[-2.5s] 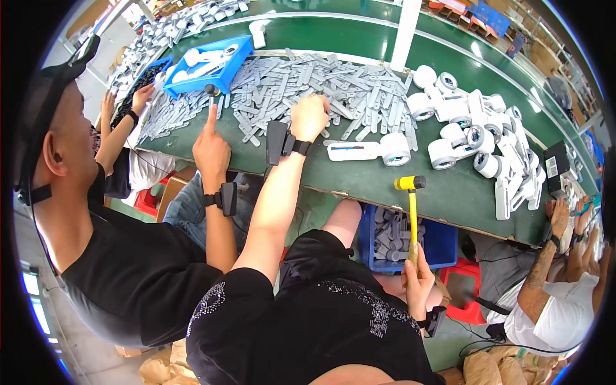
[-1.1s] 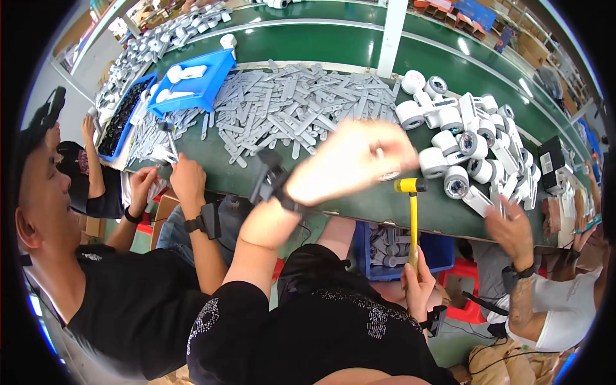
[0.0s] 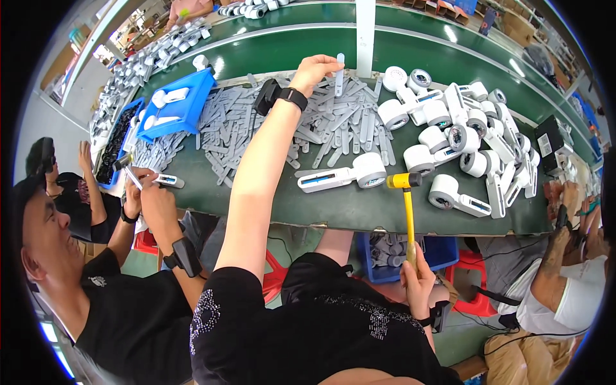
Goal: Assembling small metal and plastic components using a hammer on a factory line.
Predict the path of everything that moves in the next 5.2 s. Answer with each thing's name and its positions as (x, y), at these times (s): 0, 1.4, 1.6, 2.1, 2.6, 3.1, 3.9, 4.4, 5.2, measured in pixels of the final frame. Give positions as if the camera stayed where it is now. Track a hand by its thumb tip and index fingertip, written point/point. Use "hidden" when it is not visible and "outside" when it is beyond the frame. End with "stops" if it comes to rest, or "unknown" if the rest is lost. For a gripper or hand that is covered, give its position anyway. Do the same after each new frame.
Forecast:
yellow-handled mallet: (409, 217) (414, 226) (414, 224) (415, 229) (411, 239) (405, 240) (380, 199) (381, 196) (389, 188)
grey plastic cover strip: hidden hidden hidden hidden (331, 144) (331, 168) (337, 172) stops
left hand: (343, 64)/(341, 65) (335, 105)/(350, 96) (331, 106)/(341, 102) (380, 141)/(369, 133) (327, 150)/(326, 148) (320, 169)/(336, 158) (331, 173)/(339, 161) (331, 175)/(337, 169) (331, 188)/(325, 175)
right hand: (404, 264)/(414, 242) (408, 272)/(418, 251) (407, 271)/(418, 250) (408, 275)/(419, 254) (404, 285)/(415, 263) (398, 288)/(410, 266) (394, 242)/(401, 218) (403, 237)/(409, 211) (401, 245)/(405, 220)

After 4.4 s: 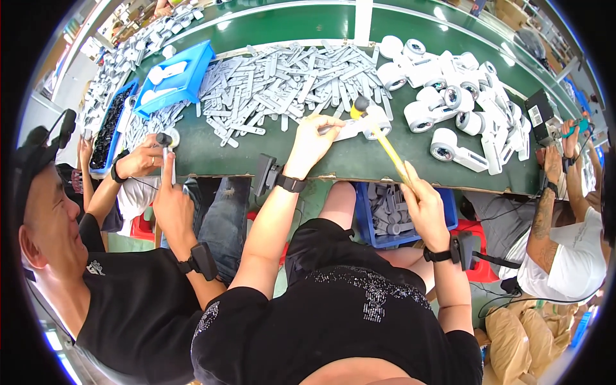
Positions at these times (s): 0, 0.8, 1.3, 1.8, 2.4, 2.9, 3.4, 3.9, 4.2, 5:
yellow-handled mallet: (387, 145) (394, 135) (387, 145) (363, 149) (375, 150) (368, 151) (371, 152) (425, 151) (426, 167) (454, 179)
white handheld fan body: (354, 127) (355, 128) (355, 128) (357, 127) (356, 126) (354, 125) (353, 123) (333, 115) (317, 80) (301, 15)
grey plastic cover strip: (342, 128) (339, 131) (338, 131) (339, 132) (337, 132) (337, 131) (336, 130) (325, 132) (316, 99) hidden
left hand: (336, 129)/(341, 124) (336, 143)/(329, 130) (340, 141)/(331, 128) (339, 144)/(328, 132) (337, 146)/(328, 132) (336, 145)/(326, 131) (336, 143)/(324, 130) (316, 123)/(325, 121) (316, 93)/(329, 94) (343, 21)/(336, 12)
right hand: (410, 185)/(414, 158) (410, 190)/(412, 164) (403, 196)/(404, 169) (389, 195)/(388, 169) (397, 193)/(397, 168) (394, 195)/(394, 170) (392, 198)/(394, 172) (422, 205)/(431, 181) (423, 217)/(432, 194) (442, 223)/(453, 206)

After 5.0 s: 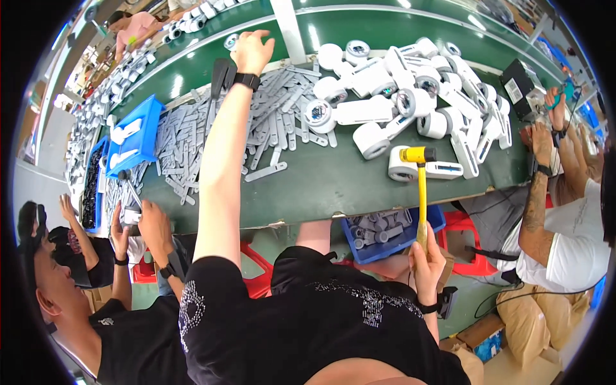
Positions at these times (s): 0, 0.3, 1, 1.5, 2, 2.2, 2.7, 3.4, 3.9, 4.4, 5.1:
yellow-handled mallet: (423, 193) (444, 199) (443, 228) (400, 216) (398, 220) (396, 220) (377, 217) (365, 189) (359, 204) stops
white handheld fan body: (237, 43) (227, 57) stops
white handheld fan body: (424, 167) (424, 167) (364, 173) (323, 180) (323, 180) (325, 179) stops
grey plastic cover strip: (266, 171) (266, 171) (266, 171) (272, 166) (285, 172) (299, 183) (307, 188) stops
left hand: (273, 42)/(265, 34) (402, 135)/(399, 124) (358, 203)/(370, 195) (277, 167)/(276, 160) (291, 171)/(290, 161) (304, 180)/(305, 167) (307, 180)/(313, 169) (307, 182)/(309, 175) (310, 181)/(309, 172) (309, 181)/(308, 175) (309, 189)/(305, 178)
right hand: (414, 244)/(426, 222) (428, 252)/(443, 230) (426, 273)/(437, 252) (392, 268)/(403, 243) (391, 274)/(401, 248) (388, 276)/(400, 251) (381, 271)/(390, 246) (388, 242)/(390, 217) (382, 247)/(384, 224) stops

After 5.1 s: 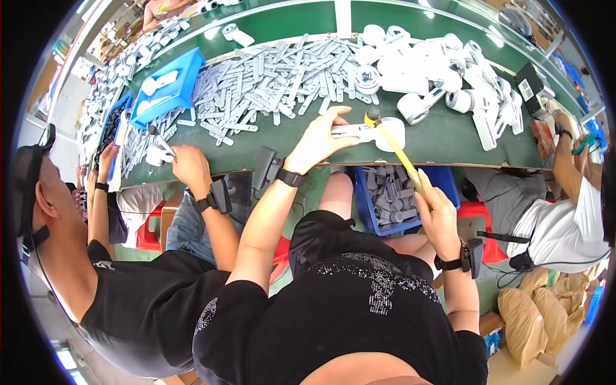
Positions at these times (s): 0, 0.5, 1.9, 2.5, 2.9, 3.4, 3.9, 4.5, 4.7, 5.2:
yellow-handled mallet: (398, 151) (381, 156) (362, 151) (366, 155) (382, 151) (403, 145) (420, 154) (422, 168) (418, 166) (414, 153)
white handheld fan body: (370, 134) (372, 133) (370, 129) (371, 127) (371, 127) (370, 126) (365, 132) (354, 123) stops
left hand: (353, 136)/(350, 127) (353, 139)/(349, 128) (339, 137)/(332, 125) (341, 140)/(332, 127) (341, 138)/(334, 128) (341, 138)/(335, 127) (323, 128)/(330, 124) (303, 90)/(294, 82) (312, 97)/(307, 86) (292, 108)/(272, 100)
right hand: (419, 195)/(420, 170) (410, 198)/(411, 172) (394, 189)/(391, 161) (394, 192)/(392, 166) (409, 197)/(410, 170) (422, 193)/(426, 167) (424, 208)/(430, 182) (424, 217)/(431, 193) (421, 213)/(427, 191) (417, 201)/(424, 178)

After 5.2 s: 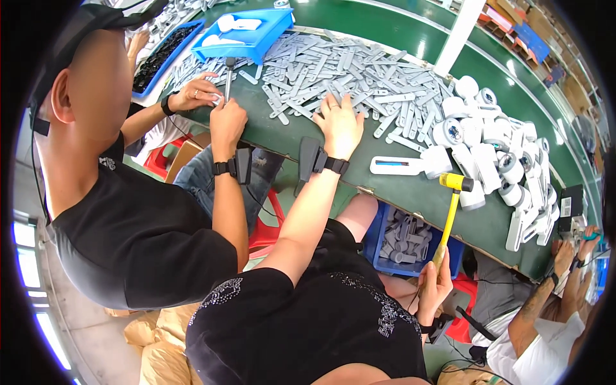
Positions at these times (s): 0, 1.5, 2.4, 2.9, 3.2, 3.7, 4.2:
yellow-handled mallet: (449, 219) (442, 213) (435, 220) (434, 224) (436, 226) (434, 216) hidden
grey plastic cover strip: hidden hidden (319, 91) (372, 116) (378, 130) hidden hidden
left hand: (360, 117)/(345, 99) (329, 100)/(328, 89) (322, 90)/(322, 85) (360, 127)/(363, 108) (371, 135)/(372, 126) (360, 119)/(357, 100) (326, 73)/(310, 65)
right hand: (429, 264)/(445, 246) (422, 260)/(437, 241) (415, 268)/(431, 249) (414, 272)/(431, 253) (414, 273)/(431, 254) (414, 264)/(430, 245) unknown

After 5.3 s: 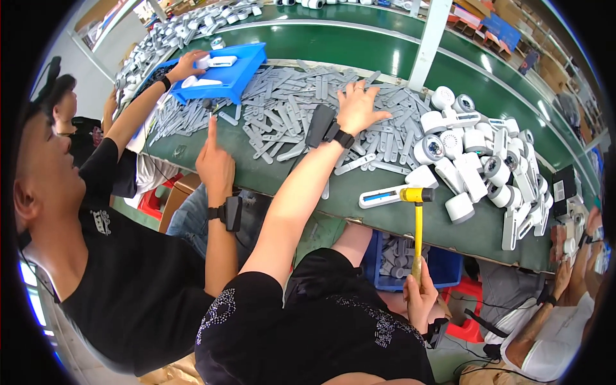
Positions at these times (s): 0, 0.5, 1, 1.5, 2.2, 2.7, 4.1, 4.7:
grey plastic cover strip: (389, 167) (389, 167) (389, 167) (389, 167) (389, 167) (389, 167) (384, 186) (359, 150)
left hand: (386, 118)/(375, 89) (388, 138)/(393, 111) (357, 115)/(370, 97) (320, 89)/(326, 66) (312, 86)/(310, 73) (338, 173)/(323, 145) (368, 176)/(367, 168) (339, 139)/(336, 140)

